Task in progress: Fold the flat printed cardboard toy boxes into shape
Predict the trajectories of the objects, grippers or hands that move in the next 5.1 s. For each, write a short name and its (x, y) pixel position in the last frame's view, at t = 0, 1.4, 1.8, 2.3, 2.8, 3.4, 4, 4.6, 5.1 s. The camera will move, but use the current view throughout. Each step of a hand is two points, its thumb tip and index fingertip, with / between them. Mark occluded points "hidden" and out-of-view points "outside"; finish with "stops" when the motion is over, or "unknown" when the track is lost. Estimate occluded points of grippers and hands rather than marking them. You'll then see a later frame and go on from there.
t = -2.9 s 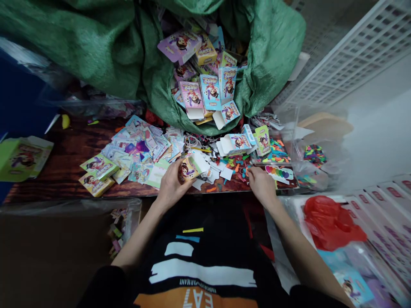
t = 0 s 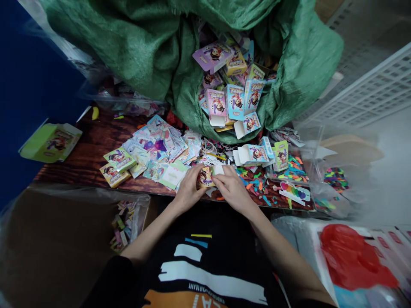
yellow printed toy box: (207, 176) (193, 170) (208, 155) (211, 120) (217, 101) (221, 81) (205, 105) (179, 154) (196, 170)
green plastic toy: hidden hidden hidden hidden hidden hidden (215, 136) (214, 158) (217, 151)
left hand: (207, 185)/(206, 166) (199, 182)/(191, 164) (210, 167)/(205, 147) (212, 132)/(211, 115) (216, 120)/(214, 100) (220, 100)/(219, 80) (208, 122)/(204, 104) (191, 167)/(184, 152) (196, 180)/(196, 158)
right hand: (214, 178)/(211, 184) (224, 156)/(221, 157) (225, 149)/(223, 155) (232, 161)/(229, 164) (242, 151)/(237, 150) (217, 133)/(215, 133) (220, 136)/(222, 138) (217, 159)/(216, 156) (226, 156)/(229, 159)

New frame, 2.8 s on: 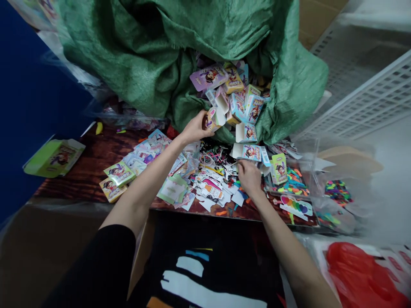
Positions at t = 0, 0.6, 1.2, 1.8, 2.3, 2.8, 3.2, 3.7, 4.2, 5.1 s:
yellow printed toy box: (213, 119) (216, 100) (202, 122) (177, 170) (194, 185) (195, 187) (195, 187) (198, 185) stops
green plastic toy: hidden hidden (211, 152) (211, 172) (213, 169) (200, 184) (201, 185) (204, 182) (204, 184) (206, 182)
left hand: (212, 136)/(210, 118) (216, 117)/(215, 99) (204, 138)/(200, 121) (188, 183)/(182, 167) (194, 195)/(193, 173) (196, 195)/(196, 178) (192, 194)/(196, 178) (196, 192)/(196, 175) stops
right hand: (239, 165)/(235, 163) (214, 148)/(212, 147) (216, 152)/(218, 154) (214, 173)/(214, 170) (221, 174)/(225, 176) (210, 183)/(204, 187) (200, 192)/(204, 197) (207, 184)/(204, 188) (206, 190)/(203, 194) (213, 184)/(209, 187)

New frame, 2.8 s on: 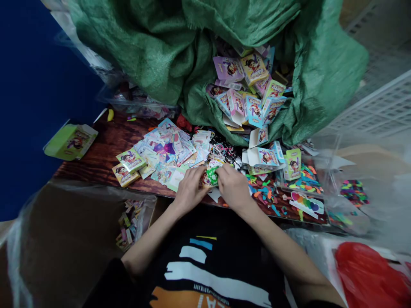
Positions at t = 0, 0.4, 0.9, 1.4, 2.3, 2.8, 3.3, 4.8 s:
right hand: (222, 174)/(216, 177) (212, 182)/(216, 187) (220, 175)/(216, 179) (219, 180)/(215, 184) (226, 175)/(221, 178) (228, 173)/(222, 170) (218, 174)/(215, 178) (222, 173)/(218, 174)

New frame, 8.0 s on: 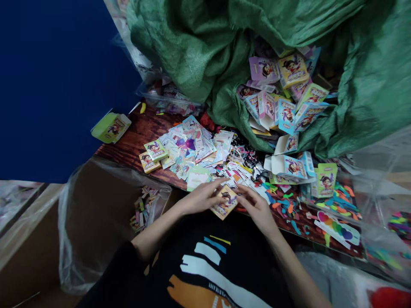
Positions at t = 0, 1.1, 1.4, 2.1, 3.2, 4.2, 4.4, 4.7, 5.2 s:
yellow printed toy box: (224, 202) (163, 147) stops
light blue printed toy box: (293, 168) (293, 166) (288, 168) (217, 181) (205, 176) (178, 187) (183, 183) (187, 181) (194, 182)
pale green and white card: (198, 178) (198, 178) (198, 178) (198, 178) (198, 178) (198, 178) (201, 180) (203, 181) (211, 181)
left hand: (224, 196)/(229, 181) (222, 175)/(226, 165) (241, 187)/(243, 179) (216, 182)/(223, 180) (209, 188)/(212, 178) (180, 193)/(183, 187) (189, 191)/(189, 185) (193, 190)/(193, 182) (200, 191)/(201, 179)
right hand: (239, 195)/(236, 188) (284, 163)/(290, 152) (288, 175)/(288, 157) (234, 182)/(232, 177) (250, 172)/(241, 166) (212, 179)/(217, 178) (208, 177)/(205, 171) (212, 179)/(208, 171) (220, 175)/(227, 176)

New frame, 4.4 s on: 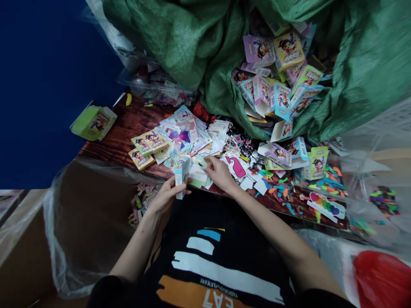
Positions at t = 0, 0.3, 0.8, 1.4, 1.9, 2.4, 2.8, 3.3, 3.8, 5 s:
light blue printed toy box: (181, 177) (184, 175) (192, 175) (220, 170) (222, 172) (226, 192) (223, 176) (223, 174) (227, 178) (225, 172)
pale green and white card: (198, 172) (201, 173) (209, 173) (235, 162) (235, 166) (241, 178) (252, 167) (243, 167) (240, 175) hidden
left hand: (188, 184)/(188, 178) (193, 183)/(191, 175) (199, 184)/(199, 171) (221, 174)/(225, 168) (222, 173)/(227, 170) (235, 204)/(236, 187) (225, 189)/(221, 168) (223, 183)/(223, 164) (223, 184)/(227, 167) (232, 183)/(228, 160)
right hand: (206, 169)/(203, 163) (210, 171)/(205, 162) (218, 166)/(226, 166) (247, 152)/(246, 153) (236, 169)/(232, 169) (246, 174)/(247, 175) (258, 166)/(259, 171) (244, 167)/(240, 167) (238, 176)/(237, 182) (282, 181)/(277, 183)

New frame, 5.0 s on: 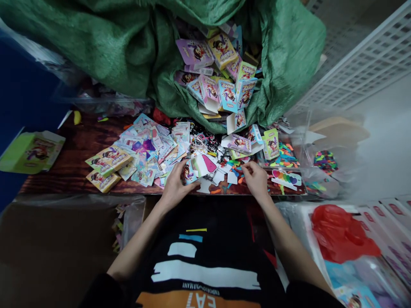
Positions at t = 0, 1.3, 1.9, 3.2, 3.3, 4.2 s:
light blue printed toy box: (190, 172) (189, 174) (197, 178) (185, 171) (184, 171) (185, 176)
small neon green trinket: hidden (240, 171) (221, 169) hidden hidden hidden
left hand: (198, 181)/(191, 160) (197, 184)/(190, 162) (199, 186)/(196, 168) (195, 181)/(184, 160) (193, 181)/(183, 161) (192, 185)/(182, 166)
right hand: (243, 167)/(241, 170) (238, 172)/(239, 174) (216, 173)/(220, 175) (217, 187)/(217, 192) (219, 183)/(218, 188) (202, 143)/(200, 144)

